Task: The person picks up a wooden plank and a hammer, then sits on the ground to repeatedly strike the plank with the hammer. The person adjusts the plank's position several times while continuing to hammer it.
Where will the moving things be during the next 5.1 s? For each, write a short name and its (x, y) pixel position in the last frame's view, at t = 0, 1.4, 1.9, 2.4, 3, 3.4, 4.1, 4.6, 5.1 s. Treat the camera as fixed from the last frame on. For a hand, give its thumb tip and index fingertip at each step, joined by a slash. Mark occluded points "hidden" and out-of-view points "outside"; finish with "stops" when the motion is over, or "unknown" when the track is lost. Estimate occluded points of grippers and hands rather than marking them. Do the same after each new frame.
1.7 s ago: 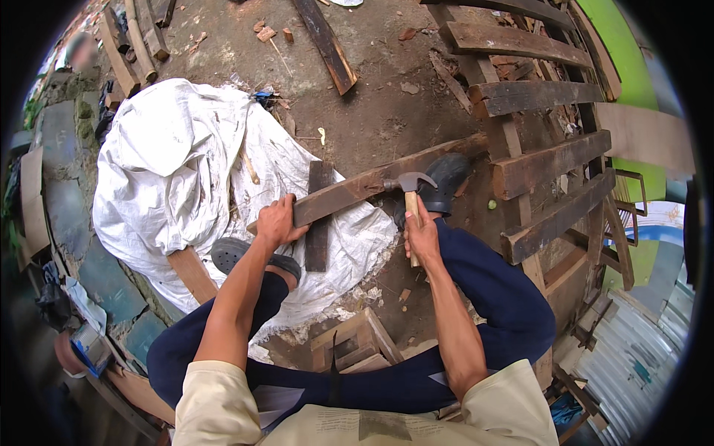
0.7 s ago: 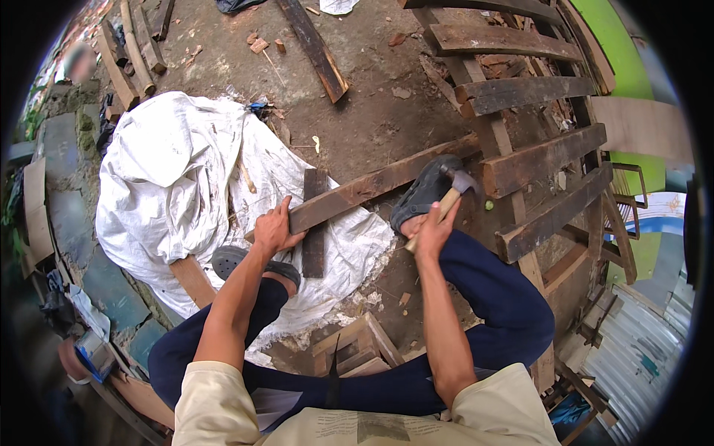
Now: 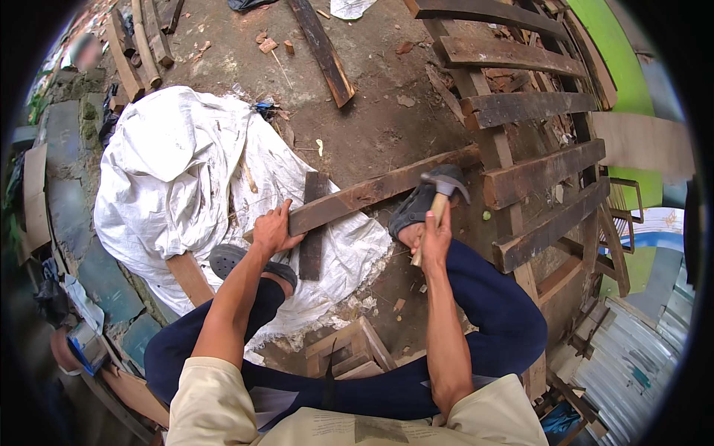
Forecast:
claw hammer with wooden handle: (437, 207) (396, 212) (429, 192) (421, 206) (406, 206) (399, 206) (369, 217) (417, 257) (393, 237)
long dark wooden plank: (366, 193) (363, 189) (364, 191) (368, 189) (362, 189) (360, 188) (364, 187) (367, 178) (361, 184)
left hand: (300, 236)/(286, 199) (299, 233)/(285, 197) (298, 237)/(284, 201) (299, 234)/(286, 198) (297, 237)/(283, 200) (295, 237)/(280, 200) (297, 235)/(283, 199) (302, 224)/(291, 212) (313, 229)/(297, 207)
right hand: (428, 212)/(446, 199) (391, 224)/(401, 201) (417, 199)/(437, 184) (405, 213)/(432, 201) (401, 214)/(414, 193) (392, 217)/(407, 197) (366, 229)/(377, 202) (415, 275)/(424, 242) (392, 259)/(405, 226)

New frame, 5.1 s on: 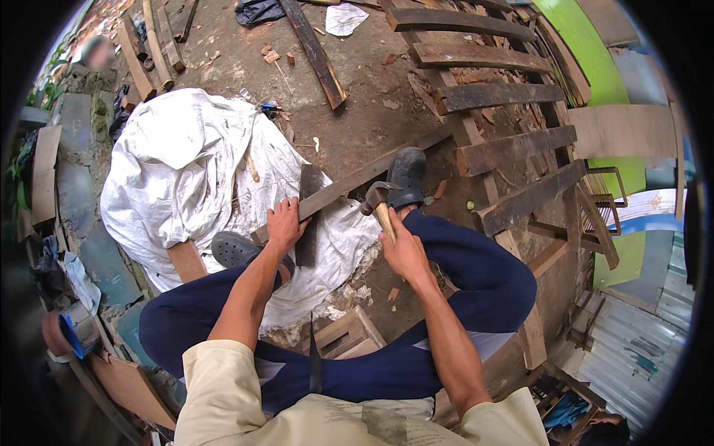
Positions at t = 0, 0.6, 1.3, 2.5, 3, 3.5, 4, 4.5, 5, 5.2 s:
claw hammer with wooden handle: (383, 214) (377, 253) (371, 252) (398, 201) (355, 235) (404, 232) (386, 227) (389, 224) (383, 210) (383, 214)
long dark wooden plank: (353, 182) (351, 181) (353, 174) (338, 194) (339, 196) (332, 179) stops
short dark wooden block: (308, 217) (308, 217) (308, 217) (308, 217) (308, 217) (308, 214) (303, 212) (310, 242) (302, 147) (304, 143)
left hand: (310, 220)/(295, 200) (309, 226)/(300, 208) (313, 220)/(298, 203) (301, 219)/(300, 190) (308, 220)/(289, 223) (320, 248)/(299, 230) (317, 228)/(278, 212) (309, 243)/(287, 250) (309, 161)/(279, 162) (314, 156)/(287, 158)
right hand: (383, 233)/(393, 204) (373, 266)/(383, 261) (369, 267)/(379, 265) (403, 223)/(411, 219) (360, 255)/(372, 254) (408, 253)/(417, 246) (395, 251)/(402, 239) (402, 248)/(400, 237) (392, 233)/(400, 221) (392, 235)/(401, 224)

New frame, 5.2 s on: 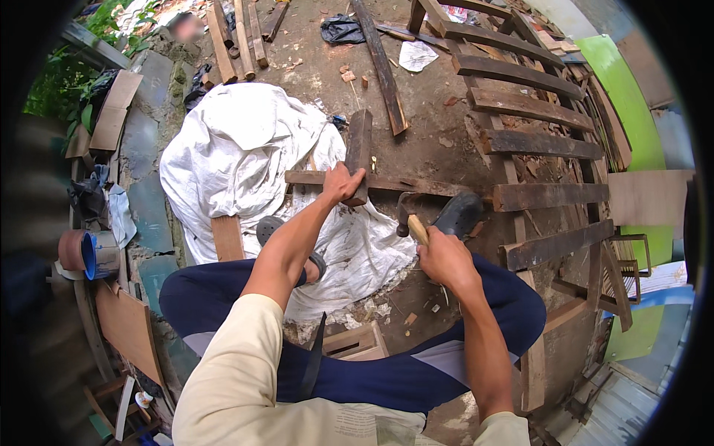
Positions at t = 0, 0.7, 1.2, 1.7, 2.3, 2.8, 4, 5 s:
claw hammer with wooden handle: (416, 227) (405, 232) (394, 237) (395, 240) (385, 212) (380, 205) (379, 210) (386, 209)
short dark wooden block: (358, 156) (336, 182) (352, 200) (359, 200) (362, 190) (352, 191) (361, 197) (362, 197)
left hand: (364, 170)/(339, 168) (340, 195)/(321, 192) (353, 225)/(336, 208) (359, 226)/(347, 202) (360, 230)/(342, 209) (353, 231)/(334, 211) (358, 237)/(340, 213) (368, 242)/(349, 223)
right hand: (421, 247)/(431, 240) (407, 251)/(417, 246) (399, 257)/(405, 248) (392, 255)/(401, 251) (394, 228)/(402, 215) (391, 215)/(399, 206) (386, 215)/(404, 220) (391, 213)/(416, 223)

